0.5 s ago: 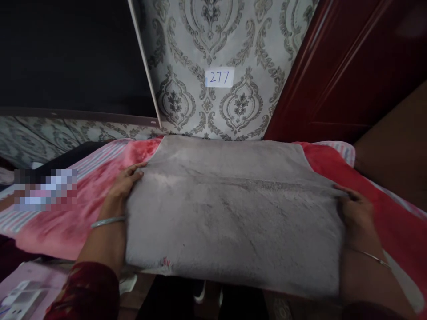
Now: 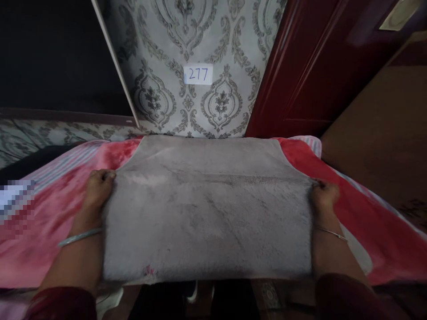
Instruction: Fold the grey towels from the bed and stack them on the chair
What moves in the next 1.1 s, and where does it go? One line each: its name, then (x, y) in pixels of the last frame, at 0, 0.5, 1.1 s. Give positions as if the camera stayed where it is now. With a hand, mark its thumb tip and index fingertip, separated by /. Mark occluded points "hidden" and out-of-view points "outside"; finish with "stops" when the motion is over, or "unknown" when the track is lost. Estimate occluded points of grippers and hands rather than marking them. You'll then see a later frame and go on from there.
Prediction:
left hand: (114, 175)/(114, 176) (118, 176)/(121, 175) (144, 179)/(143, 180)

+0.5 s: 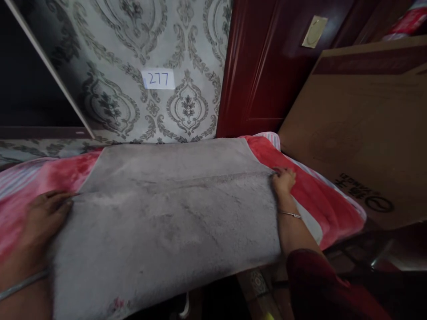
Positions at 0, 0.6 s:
grey towel: (179, 209) (191, 211)
left hand: (71, 202)/(75, 200) (108, 200)/(107, 201)
right hand: (275, 175)/(272, 169) (254, 178)/(251, 177)

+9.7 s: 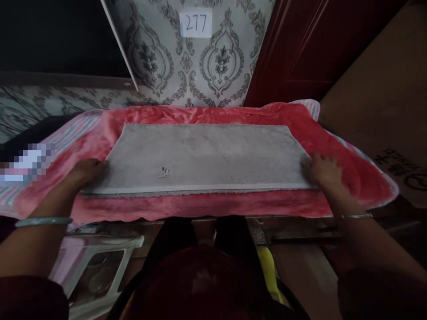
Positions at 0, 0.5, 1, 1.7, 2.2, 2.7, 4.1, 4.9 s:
right hand: (301, 159)/(308, 155) (266, 157)/(268, 149) (265, 155)/(267, 147) (257, 142)/(259, 134) (269, 132)/(270, 127) (260, 126)/(262, 121) (225, 139)/(225, 131) (226, 132)/(228, 126)

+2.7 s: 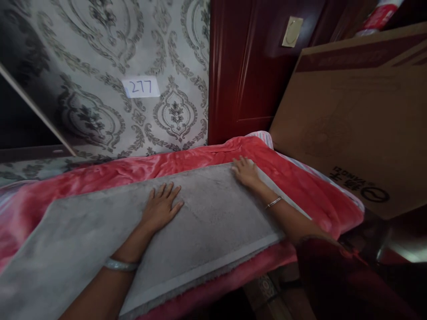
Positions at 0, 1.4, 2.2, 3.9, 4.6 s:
left hand: (181, 202)/(179, 187) (69, 214)/(62, 208) (117, 212)/(118, 200) (115, 211)/(113, 203) (72, 243)/(75, 225)
right hand: (230, 167)/(231, 161) (198, 188)/(196, 177) (197, 181)/(198, 172) (218, 198)/(216, 185) (256, 200)/(256, 188)

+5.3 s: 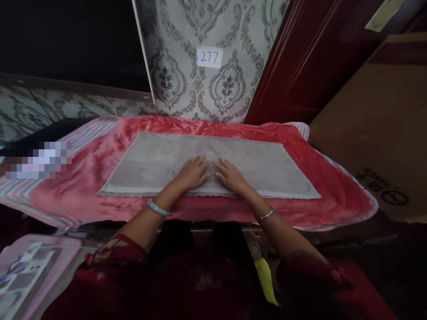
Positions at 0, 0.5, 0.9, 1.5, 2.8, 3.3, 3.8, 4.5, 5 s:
left hand: (207, 176)/(208, 164) (175, 194)/(180, 186) (169, 192)/(176, 190) (160, 195)/(166, 192) unknown
right hand: (217, 174)/(214, 163) (214, 195)/(211, 181) (217, 194)/(209, 188) (226, 194)/(215, 189) (276, 194)/(270, 186) (297, 193)/(293, 184) (281, 181)/(279, 171) (264, 190)/(263, 173) (264, 190)/(264, 175)

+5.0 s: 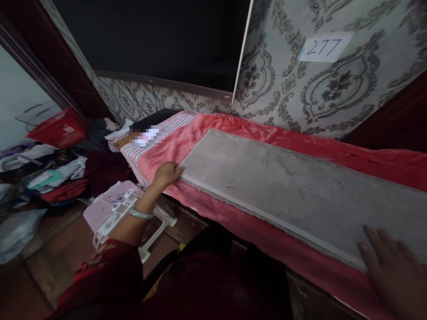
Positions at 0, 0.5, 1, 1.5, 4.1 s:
left hand: (183, 168)/(177, 173) (181, 171)/(181, 161) (180, 173)/(185, 168) (178, 170)/(184, 168) (213, 159)/(207, 151)
right hand: (360, 249)/(365, 225) (366, 250)/(369, 227) (294, 231)/(289, 212) (302, 233)/(286, 217) (384, 227)/(390, 219)

